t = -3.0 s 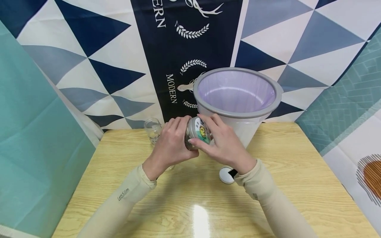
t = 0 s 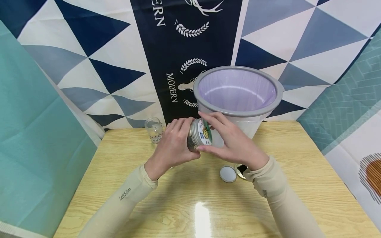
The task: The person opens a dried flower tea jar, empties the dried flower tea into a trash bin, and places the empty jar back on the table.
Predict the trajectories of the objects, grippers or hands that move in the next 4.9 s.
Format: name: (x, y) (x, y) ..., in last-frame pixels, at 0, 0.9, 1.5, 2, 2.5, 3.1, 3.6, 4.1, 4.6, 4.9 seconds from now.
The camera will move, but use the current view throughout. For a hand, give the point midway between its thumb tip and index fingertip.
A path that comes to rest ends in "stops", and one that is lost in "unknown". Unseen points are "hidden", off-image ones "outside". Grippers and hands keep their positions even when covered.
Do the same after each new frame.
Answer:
clear jar lid with colorful label and white liner: (203, 134) (204, 135) (205, 138) (206, 137) (208, 137) (217, 138) (251, 138) (285, 141) (279, 148) (272, 156)
right hand: (205, 131) (205, 133) (204, 139) (204, 134) (208, 136) (220, 137) (255, 139) (281, 142) (280, 144) (273, 151)

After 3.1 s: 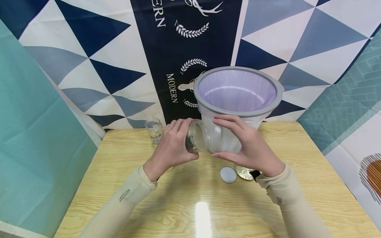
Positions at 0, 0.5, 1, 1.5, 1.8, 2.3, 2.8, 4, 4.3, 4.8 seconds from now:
clear plastic tea jar: (193, 137) (192, 136) (192, 134) (192, 134) (192, 134) (191, 134) (190, 134) (192, 75) (193, 69) (207, 58)
clear jar lid with colorful label and white liner: (216, 137) (249, 136) (284, 140) (279, 148) (272, 156) (267, 162) (263, 163) stops
left hand: (202, 137) (200, 137) (199, 135) (198, 135) (198, 135) (198, 134) (196, 133) (199, 75) (201, 68) (215, 55)
right hand: (220, 137) (255, 139) (281, 142) (280, 144) (273, 151) (270, 160) (271, 153) (247, 113) stops

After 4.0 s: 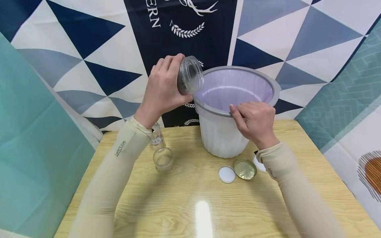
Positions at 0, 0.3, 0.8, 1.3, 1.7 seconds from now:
clear plastic tea jar: (188, 75) (189, 70) (203, 58) (209, 56) (210, 55)
left hand: (195, 75) (197, 68) (210, 55) (215, 50) (216, 47)

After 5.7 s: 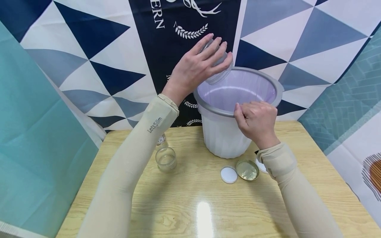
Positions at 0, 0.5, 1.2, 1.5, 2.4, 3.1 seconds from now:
clear plastic tea jar: (217, 63) (209, 73) (199, 113) (201, 126) (197, 151) (198, 155)
left hand: (223, 52) (215, 72) (208, 112) (210, 127) (202, 150) (201, 154)
right hand: (250, 113) (249, 114) (224, 108) (209, 124) (202, 148) (202, 151)

